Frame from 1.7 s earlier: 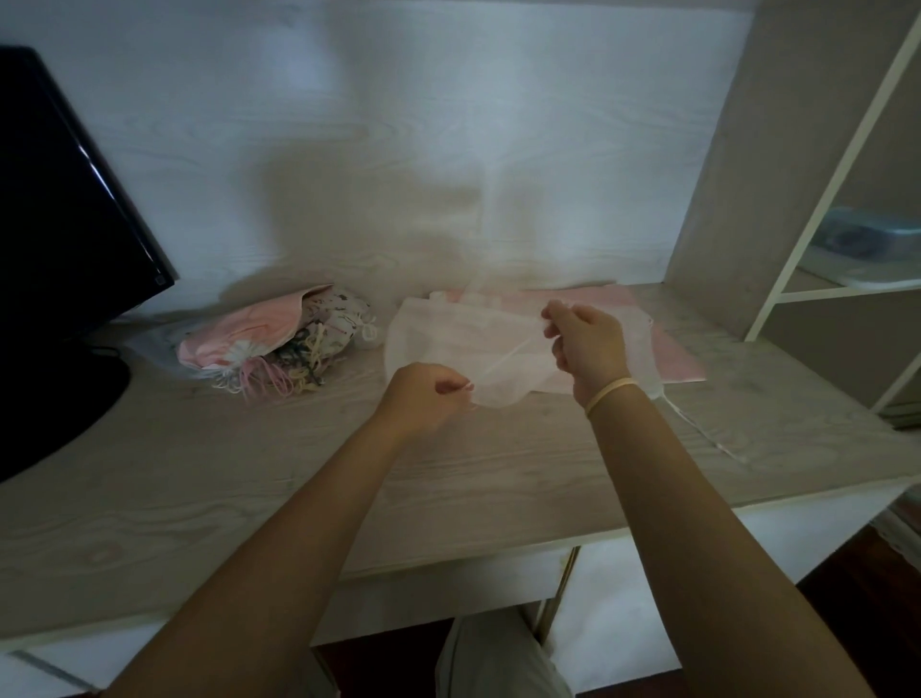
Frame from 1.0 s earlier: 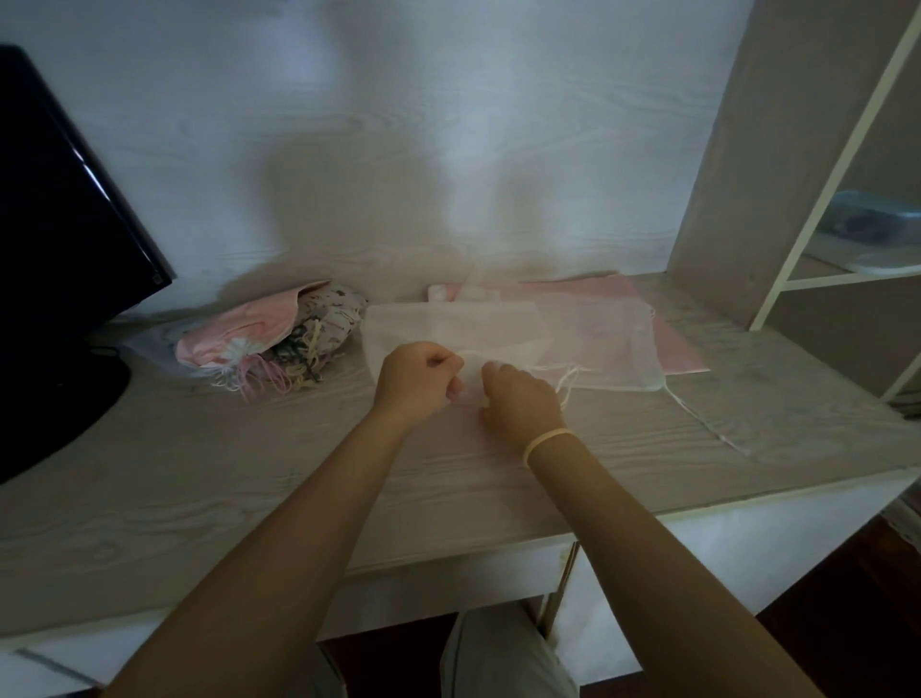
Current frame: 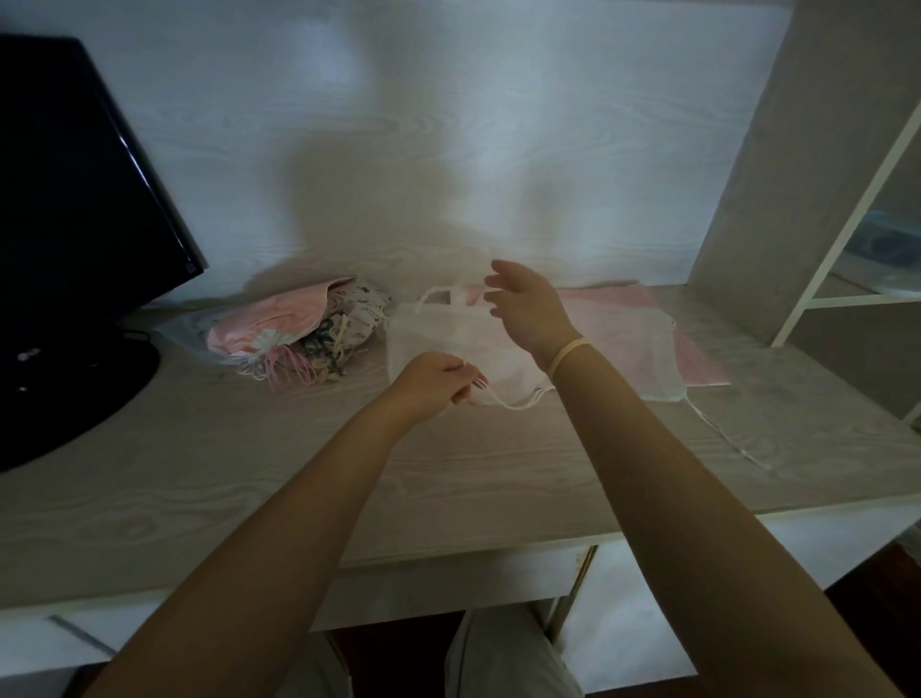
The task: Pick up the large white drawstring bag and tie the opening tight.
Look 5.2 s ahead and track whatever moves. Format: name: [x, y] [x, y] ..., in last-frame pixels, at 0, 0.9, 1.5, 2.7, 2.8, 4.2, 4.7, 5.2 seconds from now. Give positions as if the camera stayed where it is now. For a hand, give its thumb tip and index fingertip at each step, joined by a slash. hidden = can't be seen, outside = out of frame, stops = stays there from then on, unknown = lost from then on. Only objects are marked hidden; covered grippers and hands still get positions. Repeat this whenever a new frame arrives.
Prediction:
large white drawstring bag: [463, 345] [481, 335] [481, 333] [479, 332] [480, 331] [476, 337] [476, 340] [465, 340]
left hand: [471, 367]/[471, 398] [451, 350]/[458, 353] [466, 377]/[460, 358] [451, 358]/[455, 342] [450, 358]/[454, 341] [443, 349]/[453, 349] [422, 362]/[436, 367] [388, 339]/[379, 382]
right hand: [497, 299]/[493, 266] [459, 362]/[467, 378] [487, 368]/[472, 356] [477, 366]/[465, 362] [469, 365]/[463, 359] [461, 385]/[474, 388] [477, 384]/[486, 388] [488, 379]/[492, 384]

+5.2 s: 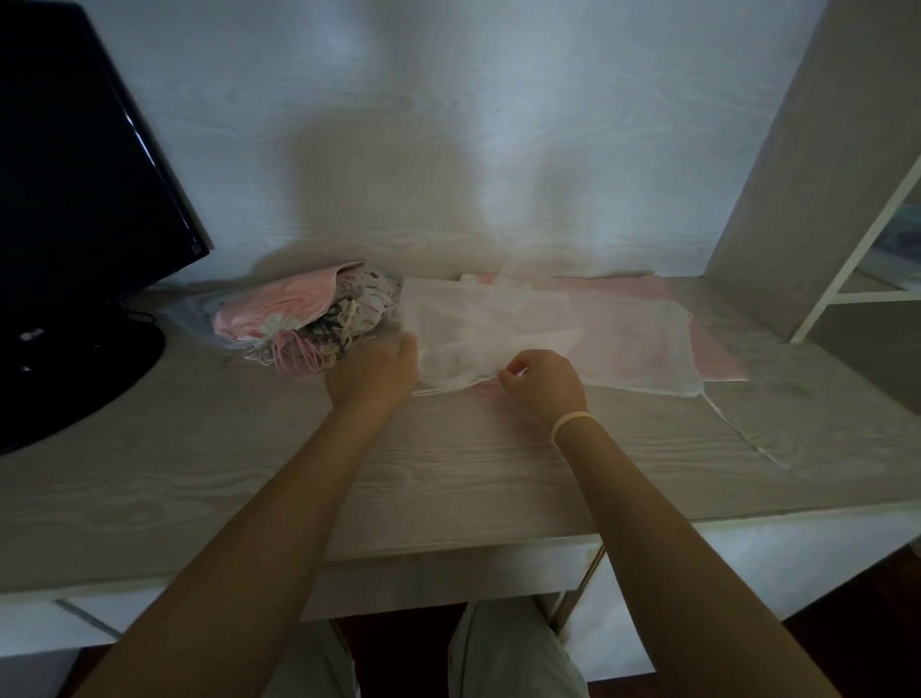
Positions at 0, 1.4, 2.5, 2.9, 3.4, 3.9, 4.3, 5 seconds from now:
large white drawstring bag: [482, 330] [518, 324] [487, 325] [488, 340] [498, 327] [495, 330] [501, 332] [505, 332]
left hand: [404, 327]/[393, 369] [470, 349]/[475, 370] [479, 336]/[479, 334] [484, 351]/[490, 367] [456, 347]/[466, 365] [442, 337]/[457, 345] [458, 338]/[456, 335] [460, 349]/[455, 353]
right hand: [504, 370]/[508, 376] [506, 346]/[502, 356] [487, 357]/[489, 371] [469, 307]/[463, 316] [470, 355]/[463, 349] [489, 346]/[490, 344] [468, 360]/[471, 349] [467, 360]/[471, 357]

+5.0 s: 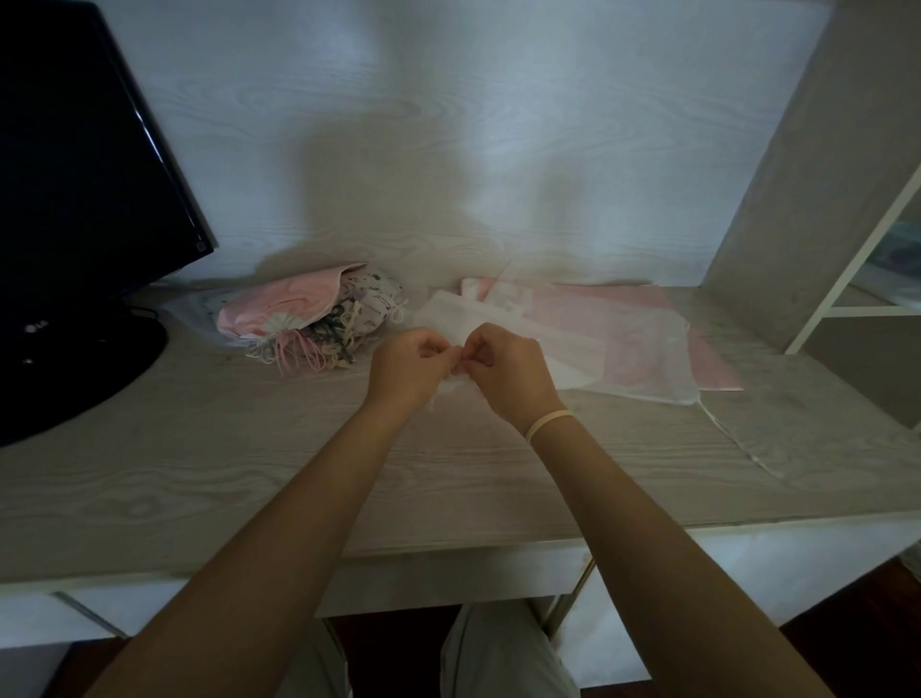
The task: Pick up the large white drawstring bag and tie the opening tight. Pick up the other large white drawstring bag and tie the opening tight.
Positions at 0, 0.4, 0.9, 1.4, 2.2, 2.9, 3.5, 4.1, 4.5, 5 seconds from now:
large white drawstring bag: [504, 335] [504, 336] [504, 333] [505, 335] [504, 334] [502, 332] [505, 329] [503, 328] [482, 329] [506, 341]
left hand: [459, 351]/[454, 355] [460, 365]/[455, 358] [456, 358]/[452, 360] [463, 355]/[459, 361] [464, 358]/[460, 359] [463, 360]/[457, 364] [445, 350]/[446, 363] [429, 362]/[414, 389] [429, 341]/[400, 323] [507, 393]/[496, 362]
right hand: [466, 362]/[470, 359] [465, 359]/[463, 354] [473, 353]/[463, 354] [492, 360]/[472, 354] [476, 371]/[474, 381] [473, 362]/[469, 361] [485, 354]/[484, 358] [519, 351]/[514, 350] [496, 332]/[500, 335] [560, 346]/[559, 349]

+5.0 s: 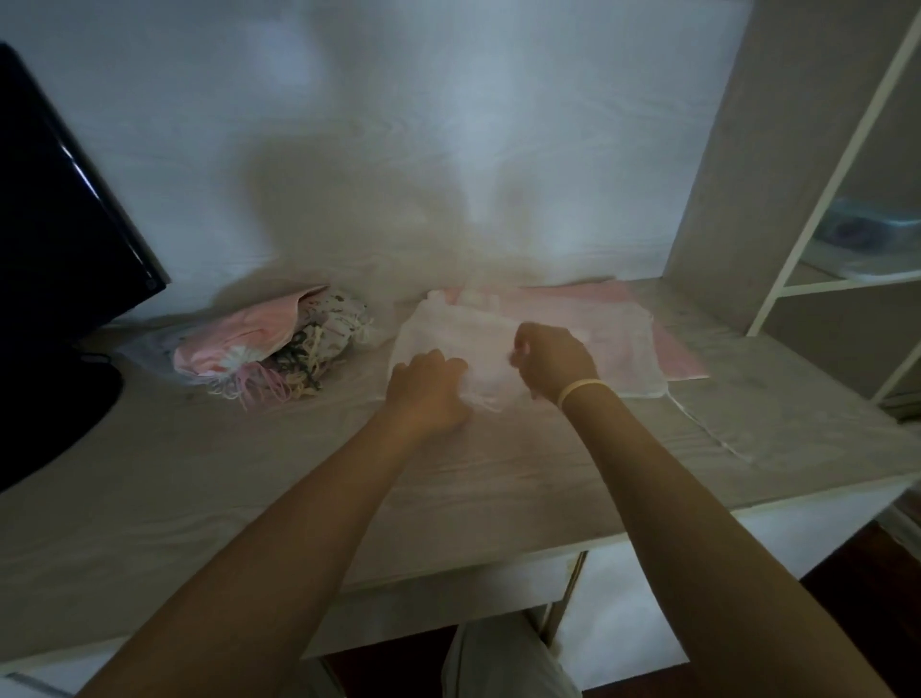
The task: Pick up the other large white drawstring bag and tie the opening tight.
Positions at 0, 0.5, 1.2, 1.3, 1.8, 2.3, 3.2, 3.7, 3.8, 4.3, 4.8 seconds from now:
large white drawstring bag: [468, 347] [247, 235] [249, 333] [245, 333] [227, 345] stops
large white drawstring bag: [583, 343] [583, 343] [583, 343] [583, 343] [583, 343] [536, 338] [475, 348] [469, 346] [465, 355] [473, 328] [457, 349]
left hand: [474, 400]/[461, 369] [292, 307]/[298, 318] [285, 377]/[277, 337] [278, 372]/[266, 333] [342, 325]/[346, 312] [449, 399]/[430, 362] [409, 388]/[405, 356] [394, 409]/[397, 417] [389, 412]/[392, 424] [363, 391]/[379, 393] [325, 406]/[322, 420]
right hand: [521, 347]/[521, 350] [312, 304]/[295, 250] [270, 365]/[284, 327] [266, 362]/[282, 332] [435, 356]/[439, 329] [541, 373]/[532, 364] [449, 426]/[448, 382] [452, 423]/[437, 398] [484, 420]/[485, 375] [558, 376]/[564, 384] [608, 385]/[595, 408]

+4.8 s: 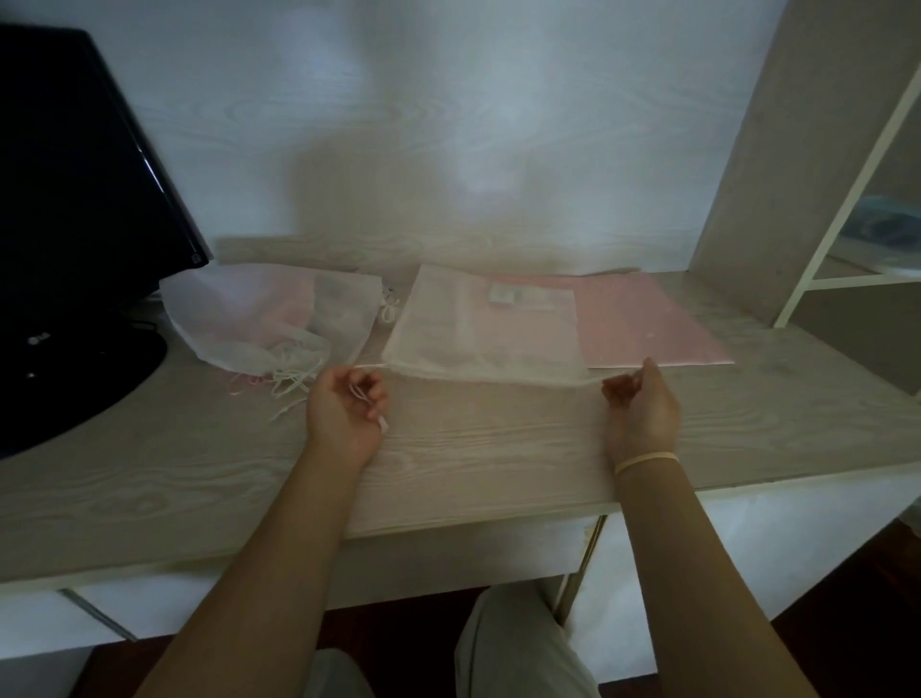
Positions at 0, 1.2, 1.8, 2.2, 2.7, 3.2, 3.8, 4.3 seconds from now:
large white drawstring bag: [489, 328] [470, 350] [466, 345] [472, 350] [469, 344] [460, 353] [477, 337] [468, 337]
left hand: [365, 368]/[361, 380] [359, 364]/[357, 387] [417, 383]/[388, 422] [371, 391]/[359, 410] [467, 360]/[464, 390] [463, 399]/[474, 373] [489, 367]/[485, 366] [478, 363]/[483, 377]
right hand: [642, 363]/[628, 382] [575, 367]/[577, 379] [555, 368]/[564, 379] [579, 384]/[581, 400] [445, 420]/[445, 392] [486, 329]/[477, 339] [502, 390]/[524, 390] [484, 369]/[482, 391]

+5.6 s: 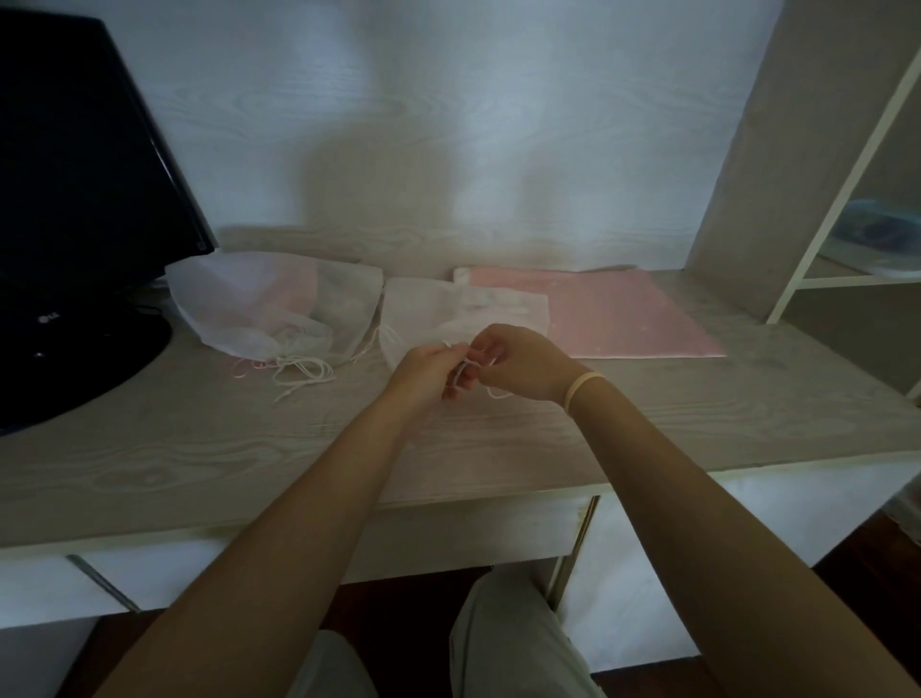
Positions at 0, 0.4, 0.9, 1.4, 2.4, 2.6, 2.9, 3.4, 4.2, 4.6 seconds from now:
large white drawstring bag: [465, 322] [471, 329] [466, 327] [469, 322] [463, 331] [460, 329] [468, 331] [468, 329] [466, 332] [480, 344]
left hand: [463, 346]/[477, 363] [460, 347]/[479, 354] [475, 368]/[477, 352] [458, 351]/[463, 347] [450, 368]/[449, 360] [450, 368]/[448, 364] [450, 360]/[450, 363] [456, 364]/[455, 360] [402, 360]/[395, 364] [376, 347]/[379, 365]
right hand: [470, 367]/[472, 357] [503, 353]/[496, 360] [483, 376]/[484, 394] [473, 361]/[474, 356] [526, 302]/[507, 293] [525, 295]/[494, 286] [542, 350]/[542, 349] [495, 385]/[492, 381] [508, 342]/[534, 358] [507, 352]/[528, 373]

